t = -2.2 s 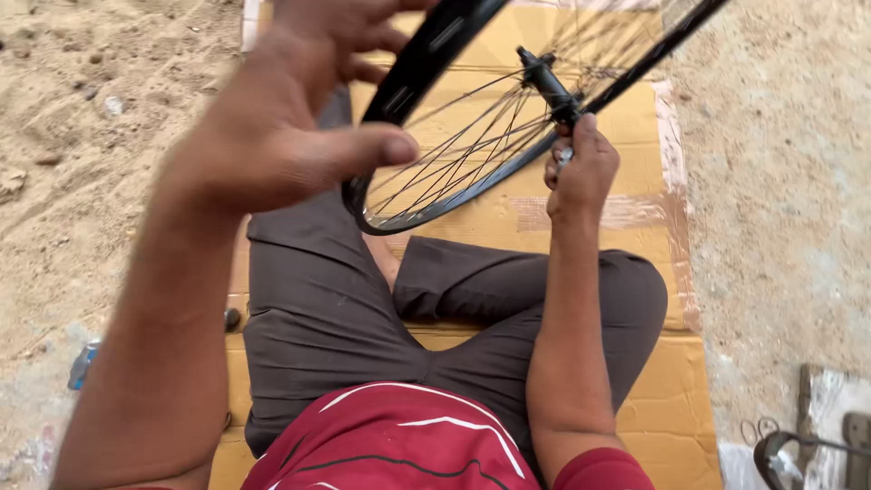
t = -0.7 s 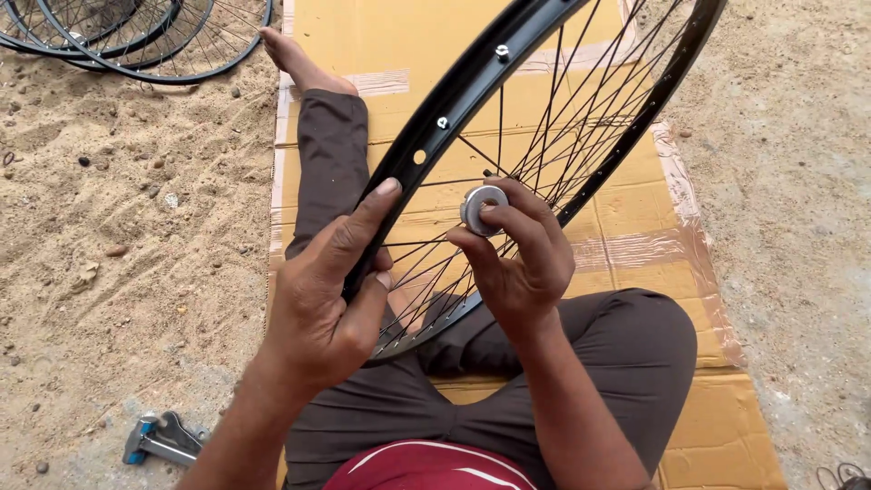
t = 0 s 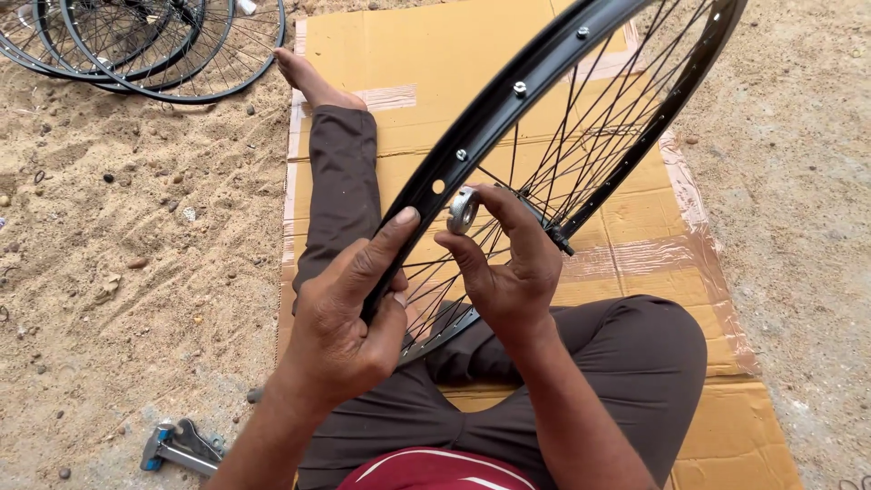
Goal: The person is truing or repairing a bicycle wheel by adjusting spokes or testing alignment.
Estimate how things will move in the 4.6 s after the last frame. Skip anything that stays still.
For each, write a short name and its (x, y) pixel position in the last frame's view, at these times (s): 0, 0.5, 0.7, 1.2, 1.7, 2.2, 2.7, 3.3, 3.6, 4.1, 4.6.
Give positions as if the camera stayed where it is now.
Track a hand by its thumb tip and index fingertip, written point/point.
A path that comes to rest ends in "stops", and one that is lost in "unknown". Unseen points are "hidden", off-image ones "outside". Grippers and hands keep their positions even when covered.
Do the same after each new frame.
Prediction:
black spoked bicycle wheel: (538, 211) (533, 226) (512, 207) (518, 202) (493, 216) (549, 214) (528, 213) (514, 216) (512, 224) (528, 210) (530, 210)
round silver spoke wrench: (463, 210) (477, 241) (476, 238) (472, 231) (467, 224) (399, 209) (378, 225) (385, 232) (388, 248) (371, 237) (385, 208)
left hand: (390, 292)/(407, 212) (431, 295)/(432, 231) (444, 290)/(440, 226) (454, 312)/(446, 247) (419, 309)/(391, 232) (355, 281)/(355, 222) (341, 286)/(336, 228) (352, 288)/(350, 229) (354, 294)/(355, 238) (341, 294)/(338, 236) (318, 296)/(325, 248)
right hand: (441, 233)/(479, 194) (498, 223)/(469, 218) (452, 224)/(463, 180) (456, 267)/(466, 215) (441, 239)/(455, 216) (383, 255)/(397, 179) (382, 236)/(381, 181) (376, 242)/(373, 213) (372, 242)/(366, 224) (359, 251)/(362, 212) (381, 244)/(391, 218)

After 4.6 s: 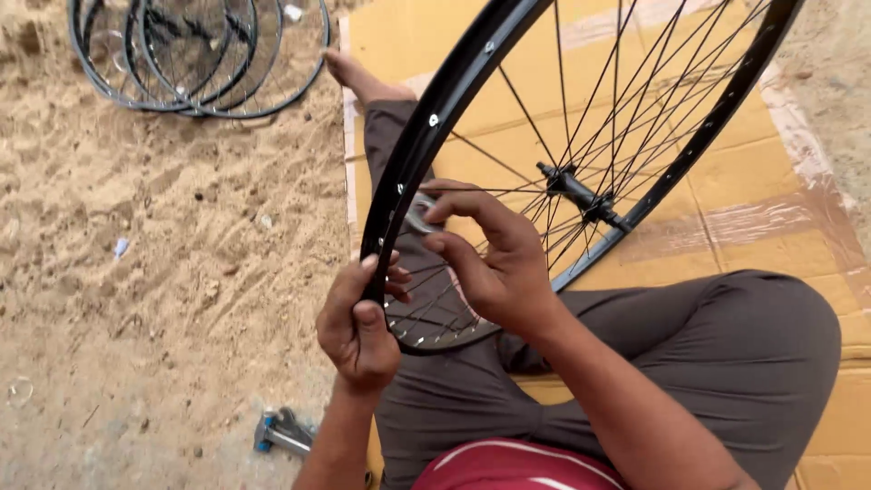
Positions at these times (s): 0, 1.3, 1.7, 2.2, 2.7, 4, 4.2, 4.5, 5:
black spoked bicycle wheel: (581, 195) (539, 214) (540, 210) (579, 188) (555, 225) (571, 187) (569, 184) (549, 197) (546, 198)
round silver spoke wrench: (423, 212) (446, 261) (435, 275) (525, 212) (498, 244) (411, 230) (408, 224) (438, 235) (397, 236)
left hand: (367, 307)/(370, 258) (395, 289)/(402, 275) (400, 290)/(407, 277) (467, 278)/(453, 236) (449, 292)/(441, 246) (393, 269)/(379, 221) (389, 271)/(380, 219) (350, 232)/(358, 196) (363, 222)/(364, 190)
right hand: (423, 249)/(430, 222) (433, 286)/(431, 259) (434, 302)/(428, 271) (515, 244)/(533, 201) (489, 256)/(494, 227) (403, 226)/(402, 204) (406, 275)/(415, 231) (442, 262)/(449, 227) (388, 259)/(387, 215)

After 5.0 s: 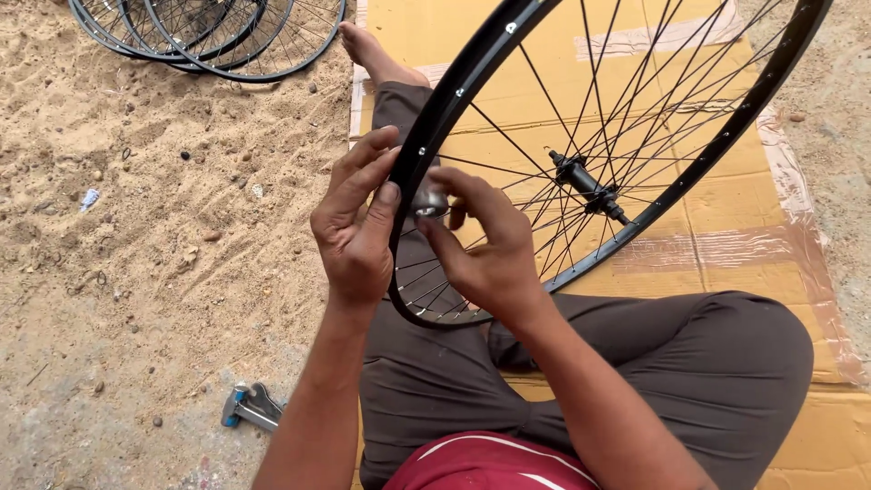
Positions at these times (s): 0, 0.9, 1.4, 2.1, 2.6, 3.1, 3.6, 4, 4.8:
black spoked bicycle wheel: (585, 184) (598, 189) (605, 189) (604, 191) (612, 190) (605, 190) (606, 192) (605, 189) (598, 196)
round silver spoke wrench: (430, 203) (445, 199) (451, 211) (453, 213) (453, 217) (456, 212) (453, 211) (433, 234) (430, 235)
left hand: (392, 186)/(399, 152) (408, 187)/(420, 152) (417, 191)/(427, 157) (418, 194)/(428, 161) (423, 192)/(435, 160) (423, 193)/(433, 159) stops
right hand: (417, 225)/(423, 179) (435, 234)/(438, 177) (439, 236)/(458, 206) (443, 236)/(457, 201) (451, 204)/(448, 175) (438, 254)/(458, 200) (454, 224)/(462, 196) (427, 241)/(423, 215) (436, 241)/(428, 227)

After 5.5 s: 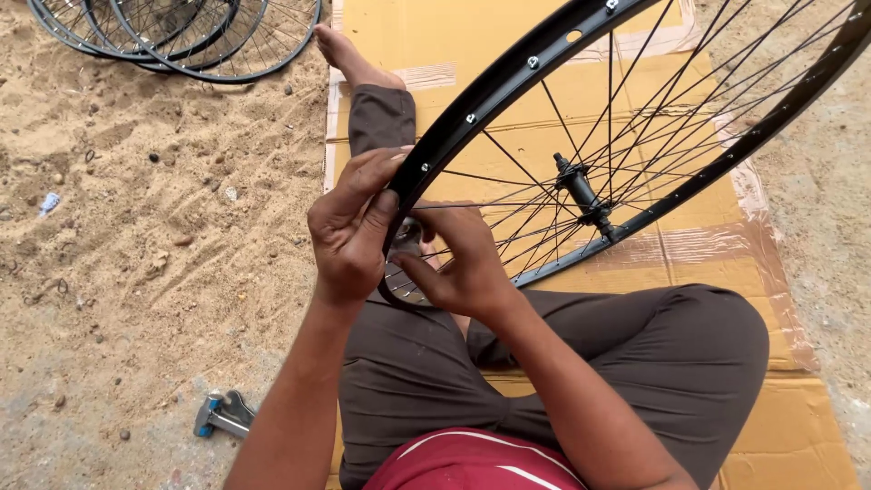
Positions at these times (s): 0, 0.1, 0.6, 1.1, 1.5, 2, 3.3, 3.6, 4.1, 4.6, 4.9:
black spoked bicycle wheel: (582, 195) (575, 195) (562, 214) (574, 210) (570, 216) (558, 214) (585, 202) (581, 203) (570, 205) (570, 194) (576, 202)
round silver spoke wrench: (407, 234) (405, 236) (443, 252) (431, 267) hidden hidden (497, 184) (428, 189) (417, 187) (422, 184) (430, 193)
left hand: (392, 192)/(402, 161) (388, 193)/(397, 165) (423, 165)/(442, 131) (443, 158)/(460, 119) (453, 156)/(470, 116) (441, 159)/(460, 118) (405, 228)/(400, 190) (385, 222)/(392, 183) (380, 212)/(387, 181) (387, 211)/(393, 178) (391, 215)/(401, 183)
right hand: (404, 255)/(400, 227) (405, 273)/(411, 240) (429, 278)/(444, 240) (407, 265)/(421, 223) (420, 258)/(432, 244) (409, 300)/(417, 260) (476, 194)/(499, 167) (424, 203)/(423, 168) (411, 202)/(412, 173) (413, 210)/(429, 160) (408, 198)/(418, 160)

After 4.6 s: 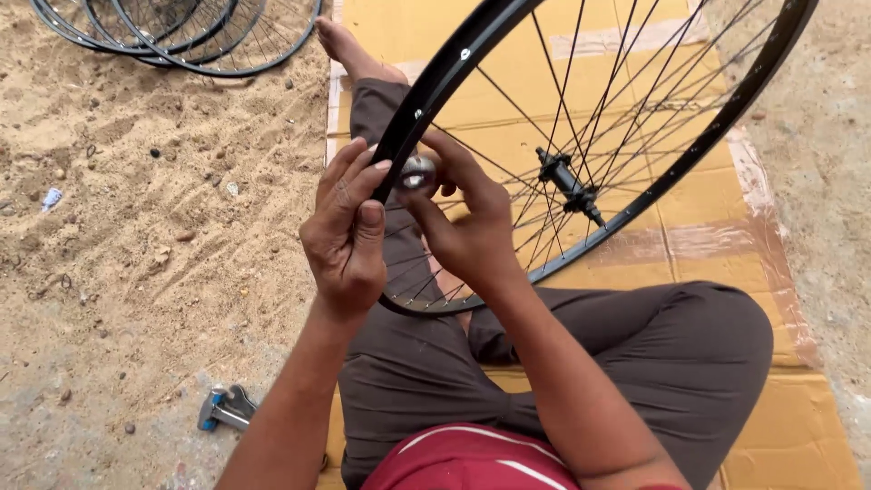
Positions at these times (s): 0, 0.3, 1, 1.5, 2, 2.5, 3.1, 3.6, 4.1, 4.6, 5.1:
black spoked bicycle wheel: (568, 184) (574, 192) (583, 190) (578, 192) (574, 195) (556, 197) (555, 199) (579, 190) (578, 196) (579, 193) (585, 203)
round silver spoke wrench: (416, 173) (425, 183) (430, 184) (456, 187) (412, 207) (424, 209) (420, 215) (420, 206) (429, 217) (452, 227) (413, 237)
left hand: (380, 200)/(387, 166) (384, 205)/(394, 171) (390, 203)/(403, 169) (386, 189)/(393, 147) (380, 184)/(392, 143) (395, 186)/(404, 146) (387, 184)/(402, 143) (389, 179)/(403, 139) (396, 186)/(413, 144) (404, 183)/(419, 144) (409, 185)/(427, 149)
right hand: (407, 200)/(423, 148) (403, 188)/(413, 149) (411, 196)/(434, 137) (452, 203)/(466, 178) (417, 226)/(414, 202) (414, 209)/(422, 174) (416, 222)/(431, 192) (416, 212)/(416, 184) (412, 230)/(440, 186) (440, 228)/(464, 212) (418, 242)/(414, 223)

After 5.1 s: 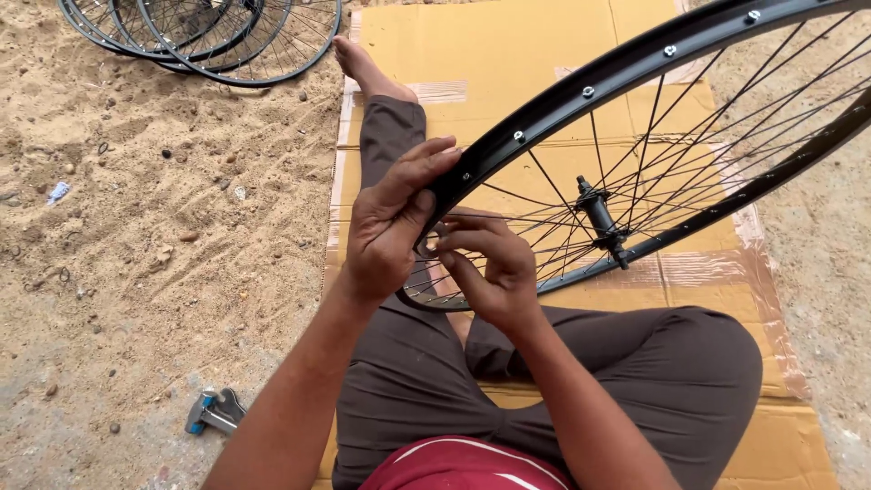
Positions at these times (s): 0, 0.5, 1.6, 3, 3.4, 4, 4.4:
black spoked bicycle wheel: (600, 219) (603, 215) (588, 212) (611, 219) (606, 207) (593, 202) (589, 206)
round silver spoke wrench: (429, 242) (436, 240) (455, 189) (509, 197) (514, 208) (497, 208) (503, 216)
left hand: (429, 191)/(452, 157) (435, 188)/(459, 157) (415, 210)/(434, 173) (491, 225)/(500, 169) (491, 242)/(488, 195) (469, 224)/(476, 181) (480, 231)/(485, 188)
right hand: (432, 247)/(431, 229) (435, 235)/(437, 218) (435, 211)/(459, 166) (493, 215)/(510, 202) (511, 215)/(511, 190) (511, 209)/(498, 194) (494, 234)/(509, 215)

